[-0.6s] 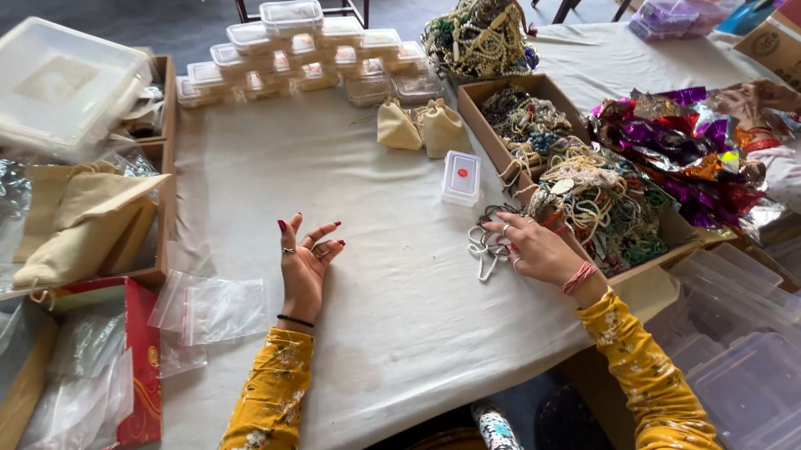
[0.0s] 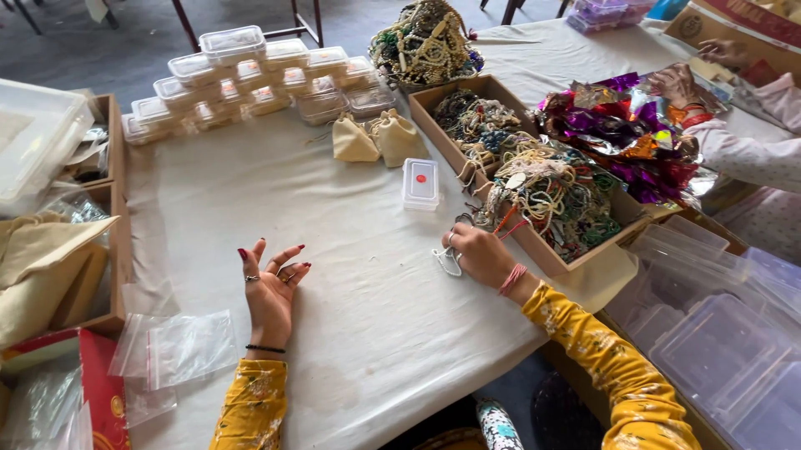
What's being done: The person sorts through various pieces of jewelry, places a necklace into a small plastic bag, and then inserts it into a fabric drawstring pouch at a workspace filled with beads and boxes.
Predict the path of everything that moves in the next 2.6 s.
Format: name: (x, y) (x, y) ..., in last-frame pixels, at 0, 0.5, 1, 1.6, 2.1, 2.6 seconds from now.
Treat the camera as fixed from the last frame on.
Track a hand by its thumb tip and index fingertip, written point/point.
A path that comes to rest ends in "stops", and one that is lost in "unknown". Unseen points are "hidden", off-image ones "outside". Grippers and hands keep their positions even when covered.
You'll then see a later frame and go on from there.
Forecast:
bunch of dark and white bracelets: (457, 246) (473, 227) stops
beaded necklace with red cord: (513, 217) (513, 217) (513, 217) (538, 212) (546, 190) (534, 210)
left hand: (242, 252)/(264, 239) (314, 253)/(312, 240) (517, 244)/(511, 233) (532, 219)/(538, 200) (531, 221)/(536, 191) (524, 213)/(529, 198)
right hand: (461, 248)/(445, 243) (579, 209)/(579, 200) (576, 220)/(575, 207) (583, 205)/(582, 192) (578, 174)/(573, 164) (556, 217)/(551, 212)

